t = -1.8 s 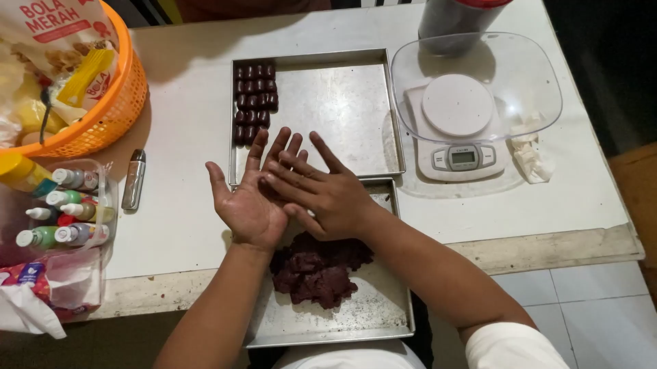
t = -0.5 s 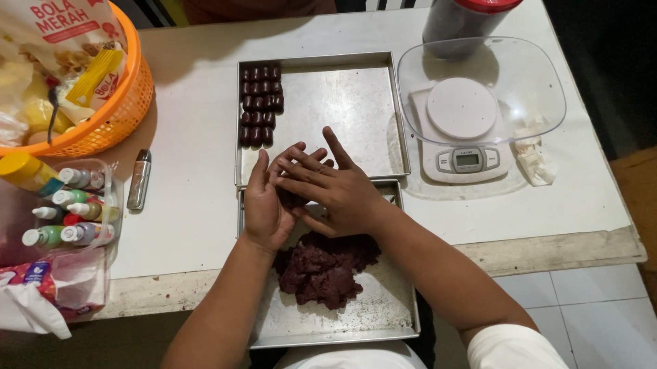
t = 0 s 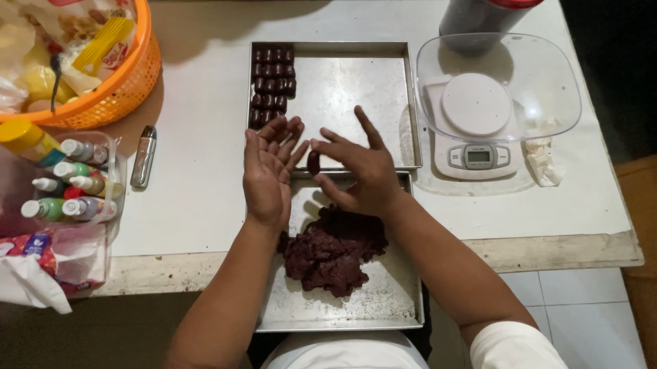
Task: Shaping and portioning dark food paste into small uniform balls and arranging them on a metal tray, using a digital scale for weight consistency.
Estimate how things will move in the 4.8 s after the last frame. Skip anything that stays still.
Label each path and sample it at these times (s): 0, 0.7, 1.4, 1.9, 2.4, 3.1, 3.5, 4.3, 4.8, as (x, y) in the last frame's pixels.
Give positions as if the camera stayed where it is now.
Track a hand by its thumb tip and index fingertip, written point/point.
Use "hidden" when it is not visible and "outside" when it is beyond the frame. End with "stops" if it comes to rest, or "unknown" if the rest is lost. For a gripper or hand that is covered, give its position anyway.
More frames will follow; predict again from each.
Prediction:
dark paste log: (314, 162) (294, 105) stops
dark paste ball: hidden hidden hidden hidden (380, 232) (381, 232) (368, 203) (341, 173) (342, 171)
left hand: (244, 132)/(282, 120) (190, 158)/(219, 125) (203, 158)/(232, 127) (211, 157)/(243, 126) (220, 157)/(251, 127) (226, 155)/(260, 130) (328, 166)/(330, 155) (335, 173)/(334, 170) (344, 184)/(346, 176)
right hand: (313, 173)/(308, 146) (291, 110)/(296, 92) (291, 158)/(289, 137) (371, 259)/(351, 207) (394, 246)/(382, 223) (391, 242)/(384, 230) (364, 213)/(358, 191) (337, 182)/(335, 162) (338, 177)/(334, 159)

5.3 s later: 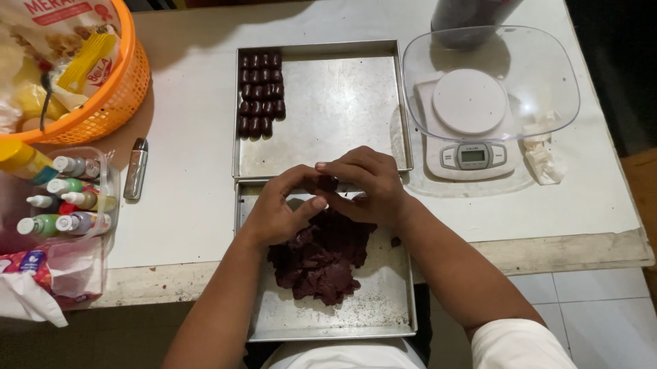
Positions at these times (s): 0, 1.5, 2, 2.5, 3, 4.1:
left hand: (331, 199)/(330, 185) (274, 162)/(308, 129) (196, 161)/(254, 107) (220, 162)/(283, 115) (192, 164)/(244, 107) (216, 157)/(279, 113)
right hand: (322, 187)/(320, 166) (298, 200)/(298, 182) (300, 244)/(272, 216) (298, 220)/(275, 180) (300, 249)/(271, 224) (291, 210)/(279, 190)

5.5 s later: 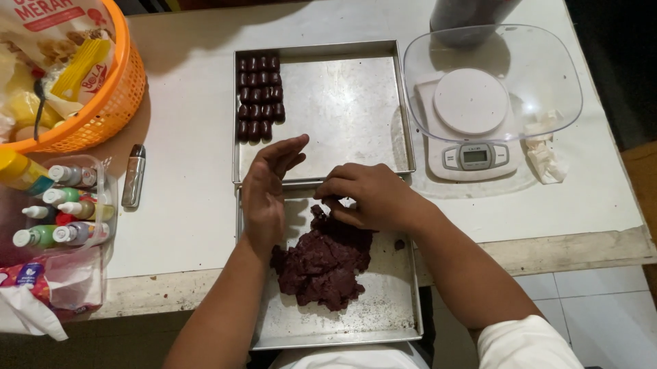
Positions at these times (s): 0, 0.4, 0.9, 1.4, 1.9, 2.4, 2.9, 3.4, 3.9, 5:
dark paste ball: hidden hidden hidden (321, 175) (329, 172) (329, 172) (329, 169) (324, 165) (320, 164) (382, 121)
left hand: (253, 165)/(295, 141) (233, 156)/(299, 126) (238, 156)/(297, 128) (314, 175)/(319, 155) (328, 183)/(325, 159) (325, 178)/(324, 162) (331, 185)/(319, 158) (321, 175)/(315, 155) (317, 172)/(314, 150) (303, 171)/(293, 144)
right hand: (330, 205)/(322, 198) (297, 218)/(270, 203) (300, 200)/(284, 187) (319, 188)/(324, 165) (333, 183)/(340, 164) (337, 176)/(335, 162) (341, 163)/(337, 159) (328, 175)/(329, 158) (327, 176)/(327, 163) (380, 122)/(387, 107)

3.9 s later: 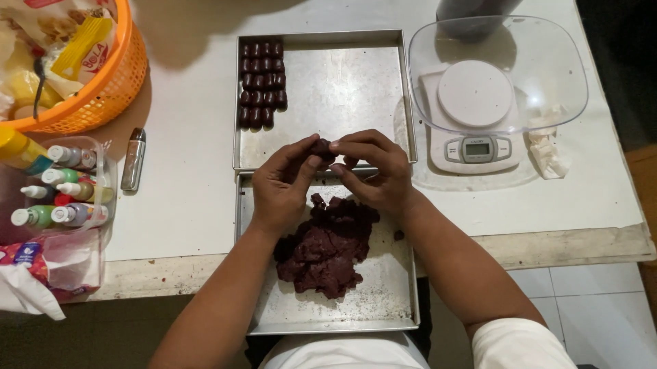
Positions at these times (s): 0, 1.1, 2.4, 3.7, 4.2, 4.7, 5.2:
dark paste ball: (323, 150) (387, 108) (432, 208) (386, 209) (376, 222) (380, 223) (384, 222)
left hand: (319, 158)/(318, 135) (306, 157)/(297, 129) (310, 160)/(309, 139) (325, 166)/(322, 148) (347, 189)/(346, 175) (340, 198)/(343, 186) (323, 201)/(317, 191)
right hand: (330, 162)/(330, 149) (385, 109)/(392, 93) (433, 189)/(415, 202) (381, 224)/(371, 202) (361, 227)/(357, 208) (367, 225)/(363, 208) (371, 223)/(365, 206)

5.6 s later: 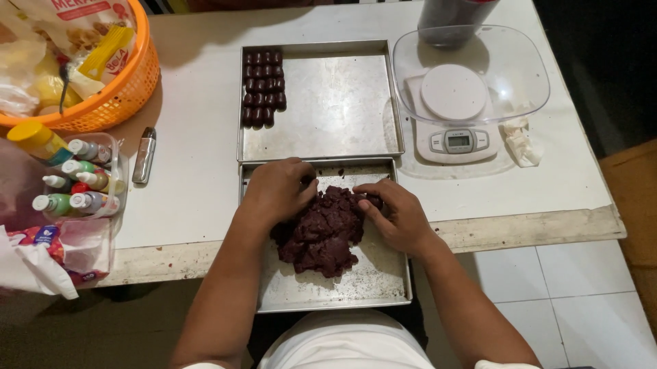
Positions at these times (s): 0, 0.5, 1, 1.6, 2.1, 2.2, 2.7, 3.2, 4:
dark paste ball: (374, 201) (370, 197) (360, 177) (361, 178) (360, 177) (361, 177) (361, 180) (362, 180) (318, 152)
left hand: (317, 183)/(312, 180) (328, 185)/(331, 177) (327, 172)/(328, 164) (337, 184)/(336, 175) (336, 180)/(334, 175) (334, 179)/(333, 175) (340, 187)/(335, 180) (331, 183)/(334, 179) (314, 152)/(302, 148)
right hand: (361, 201)/(354, 188) (354, 199)/(350, 185) (333, 175)/(332, 166) (337, 175)/(337, 172) (339, 176)/(338, 171) (343, 177)/(340, 173) (344, 181)/(345, 178) (348, 179)/(343, 179) (307, 157)/(307, 144)

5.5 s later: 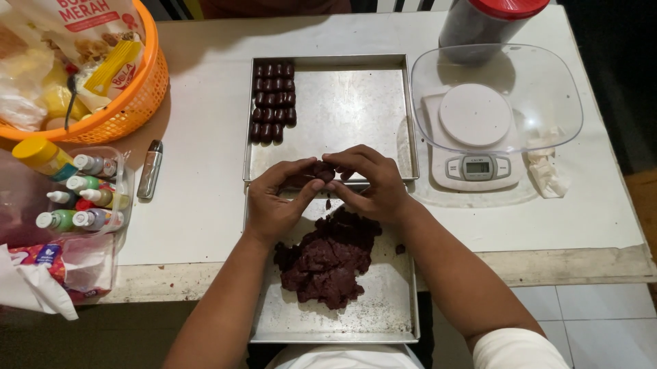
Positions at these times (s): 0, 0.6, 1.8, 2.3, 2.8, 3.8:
dark paste ball: (323, 172) (332, 171) hidden hidden (485, 111) (485, 111)
left hand: (325, 181)/(316, 157) (328, 185)/(322, 157) (325, 187)/(325, 168) (324, 185)/(322, 166) (319, 181)/(319, 166) (318, 180)/(319, 171)
right hand: (326, 182)/(326, 155) (330, 180)/(339, 159) (611, 117)/(592, 65) (510, 89)/(510, 99) outside (505, 89)/(511, 87)

